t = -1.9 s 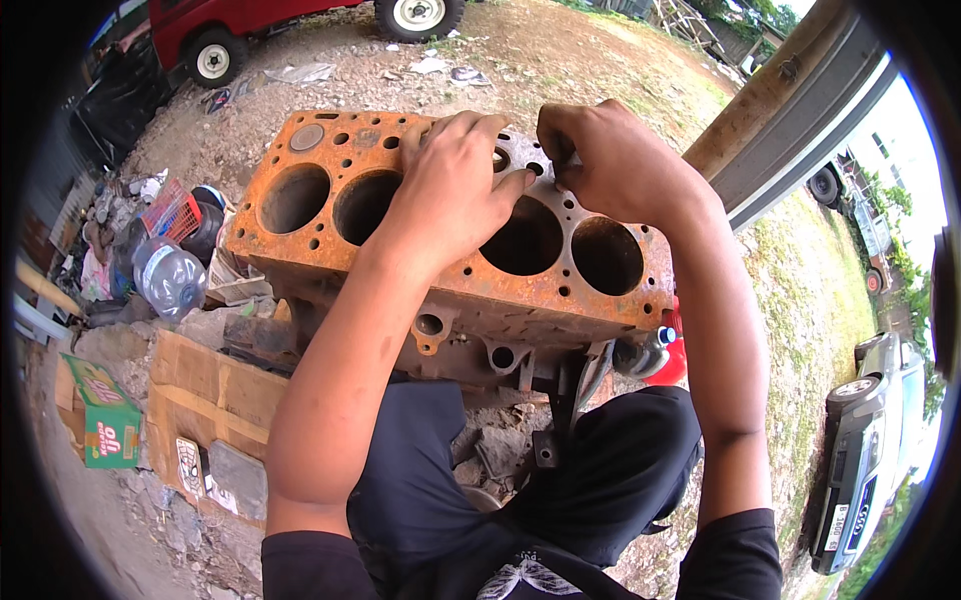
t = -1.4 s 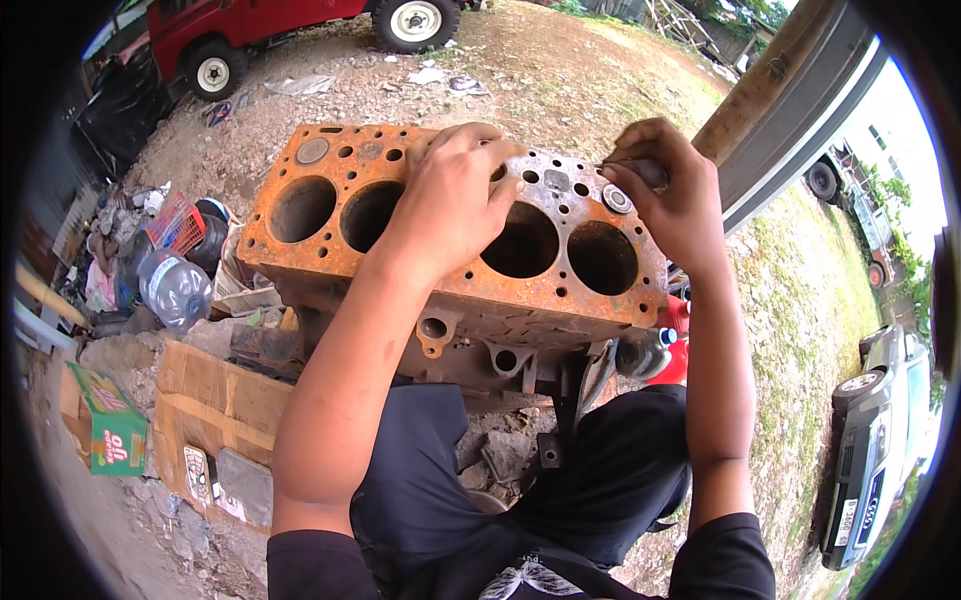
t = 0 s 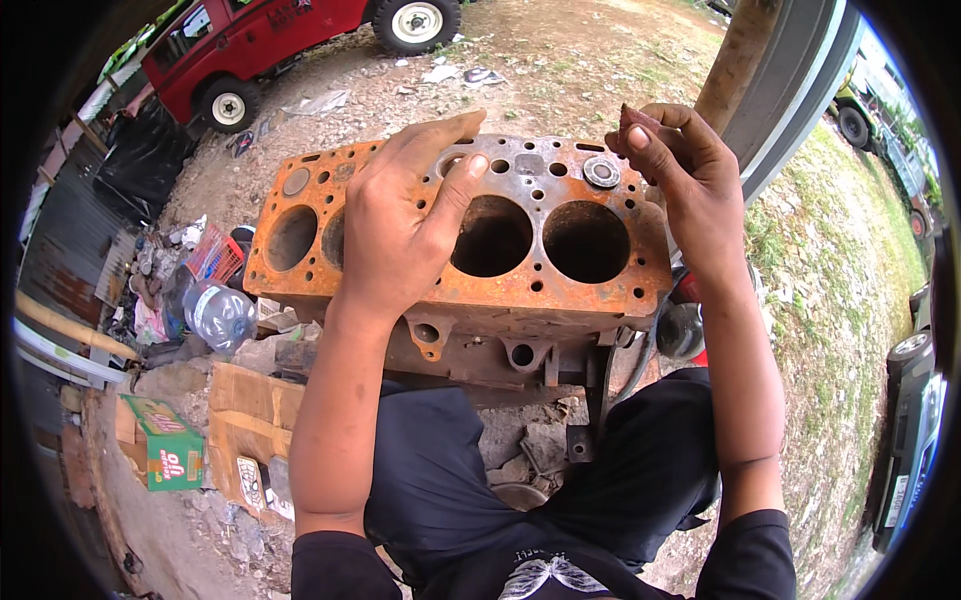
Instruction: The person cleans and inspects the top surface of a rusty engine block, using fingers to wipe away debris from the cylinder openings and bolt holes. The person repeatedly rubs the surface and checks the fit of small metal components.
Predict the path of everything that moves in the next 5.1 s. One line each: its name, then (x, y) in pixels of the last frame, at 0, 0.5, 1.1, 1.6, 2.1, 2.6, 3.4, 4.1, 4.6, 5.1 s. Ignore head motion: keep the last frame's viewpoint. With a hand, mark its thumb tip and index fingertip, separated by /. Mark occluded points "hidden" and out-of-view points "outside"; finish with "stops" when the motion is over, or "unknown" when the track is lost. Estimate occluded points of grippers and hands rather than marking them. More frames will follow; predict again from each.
small reddish-brown sandpaper strip: (637, 124) (563, 164) (553, 172) (566, 164) (550, 164) (531, 172) hidden hidden hidden hidden
left hand: (477, 158)/(479, 130) (550, 206)/(542, 168) (515, 178)/(511, 160) (519, 183)/(517, 150) (512, 171)/(500, 150) (489, 168)/(477, 159) (482, 166)/(473, 158) (478, 167)/(472, 157) (463, 162)/(460, 148) (436, 157)/(441, 147)
right hand: (629, 132)/(628, 118) (559, 173)/(578, 148) (577, 186)/(576, 145) (594, 151)/(594, 142) (566, 188)/(550, 160) (541, 180)/(533, 167) (552, 185)/(548, 177) (552, 188)/(542, 177) (526, 175)/(530, 166) (551, 223)/(530, 197)

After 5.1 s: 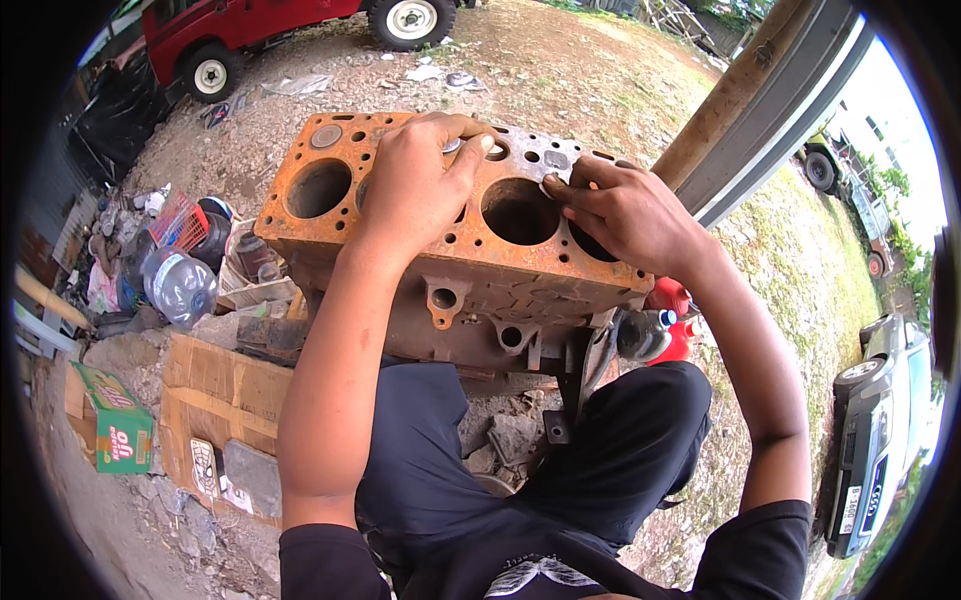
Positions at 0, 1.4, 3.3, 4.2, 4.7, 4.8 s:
left hand: (482, 135)/(482, 129) (465, 141)/(471, 129) (435, 155)/(447, 143) (425, 156)/(439, 142) stops
right hand: (568, 210)/(550, 186) (534, 181)/(504, 159) (533, 167)/(526, 161) (512, 162)/(513, 163) (528, 163)/(518, 155) (520, 163)/(515, 160)

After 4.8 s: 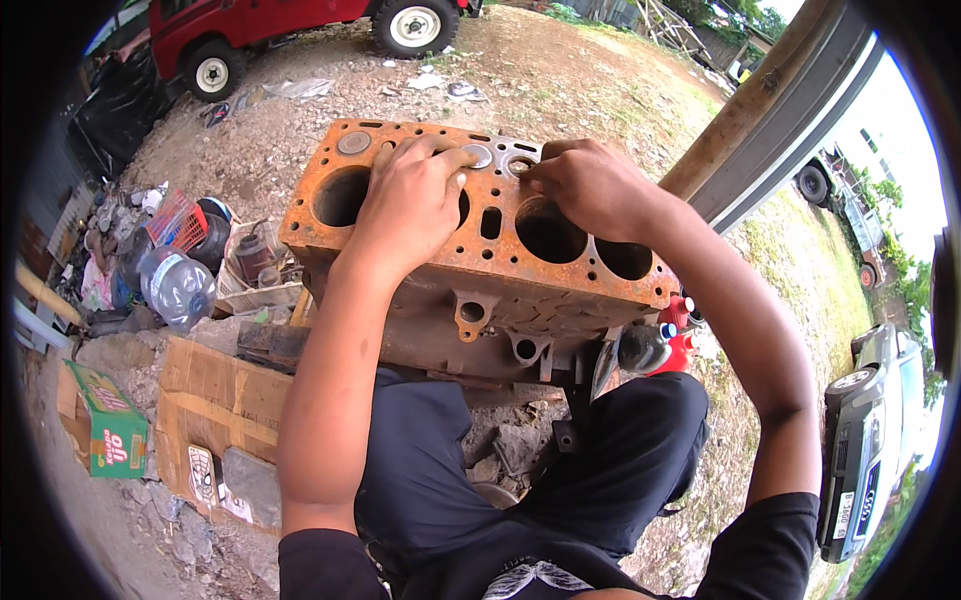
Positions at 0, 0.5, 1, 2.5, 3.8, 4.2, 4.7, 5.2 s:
small reddish-brown sandpaper strip: hidden (524, 170) (574, 145) (485, 147) (452, 156) (473, 154) (479, 142) (486, 142)
left hand: (457, 175)/(474, 158) (452, 169)/(466, 154) (454, 167)/(466, 148) (515, 194)/(497, 153) (485, 167)/(464, 124) (498, 164)/(484, 138) (492, 170)/(486, 147) (492, 165)/(489, 147)
right hand: (544, 183)/(537, 179) (547, 176)/(530, 177) (593, 152)/(565, 156) (648, 150)/(605, 164) (633, 157)/(602, 166) (638, 158)/(606, 166) (630, 164)/(609, 164) (625, 164)/(610, 166)

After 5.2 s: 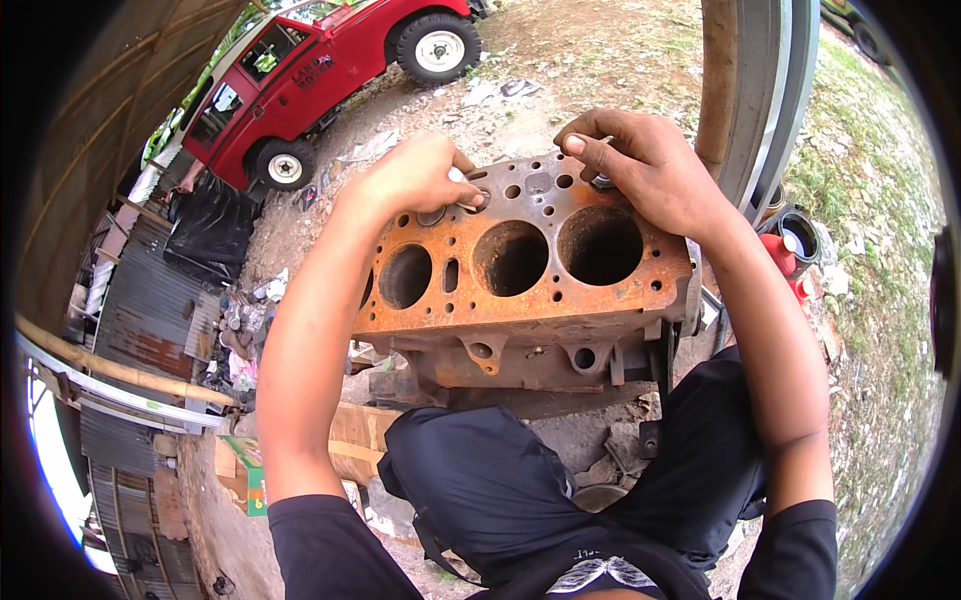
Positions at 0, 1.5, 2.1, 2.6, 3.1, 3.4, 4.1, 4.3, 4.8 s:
right hand: (568, 144)/(571, 147) (566, 162)/(568, 158) (564, 166)/(567, 160) stops

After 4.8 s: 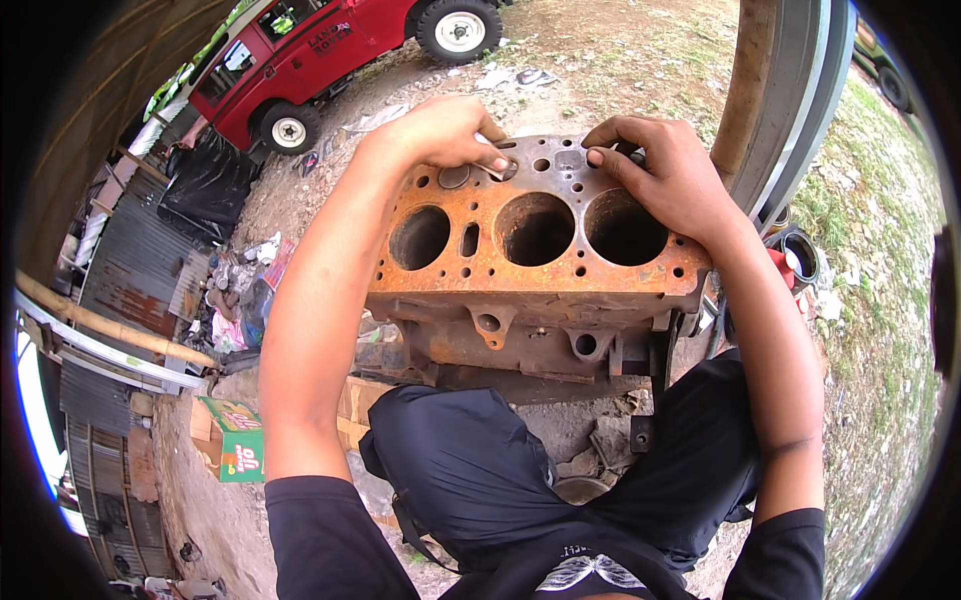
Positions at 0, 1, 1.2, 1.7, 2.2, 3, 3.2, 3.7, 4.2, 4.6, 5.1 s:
small reddish-brown sandpaper strip: (490, 153) (499, 152) (491, 158) (493, 161) (494, 157) (392, 163) (406, 154) (438, 132) (396, 170) (407, 158) (445, 150)
left hand: (498, 170)/(502, 144) (502, 168)/(499, 149) (497, 164)/(504, 140) (498, 166)/(503, 144) (501, 168)/(501, 148) (379, 158)/(379, 141) (400, 148)/(404, 129) (427, 124)/(424, 112) (376, 153)/(374, 147) (387, 145)/(379, 134) (430, 142)/(409, 114)
right hand: (597, 153)/(597, 145) (597, 152)/(599, 145) (597, 153)/(599, 145) (598, 153)/(598, 144) (599, 154)/(599, 144) (604, 145)/(605, 134) (593, 132)/(587, 109) (602, 119)/(594, 97) (671, 110)/(661, 88) (659, 110)/(650, 88) (650, 125)/(640, 103)

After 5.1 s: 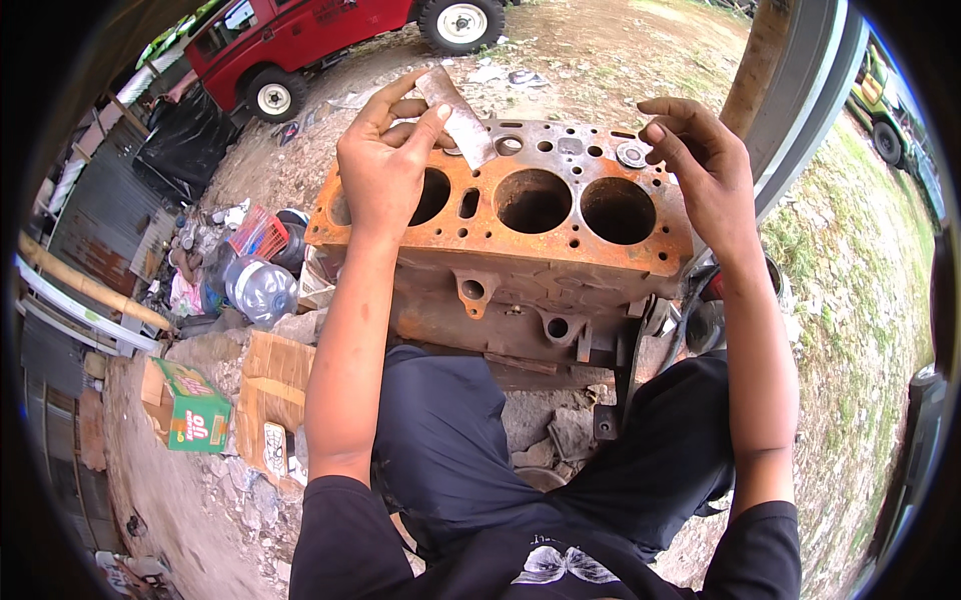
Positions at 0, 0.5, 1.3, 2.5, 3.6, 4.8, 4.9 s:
small reddish-brown sandpaper strip: (456, 117) (543, 126) (626, 133) hidden (528, 133) hidden hidden
left hand: (446, 107)/(428, 78) (529, 103)/(521, 75) (554, 104)/(561, 113) (473, 131)/(465, 114) (478, 131)/(470, 113) (484, 139)/(477, 120) (483, 140)/(475, 120)
right hand: (651, 125)/(645, 105) (691, 118)/(684, 94) (629, 142)/(619, 117) (553, 168)/(525, 161) (512, 164)/(528, 164) (530, 180)/(509, 154) (523, 180)/(495, 144)

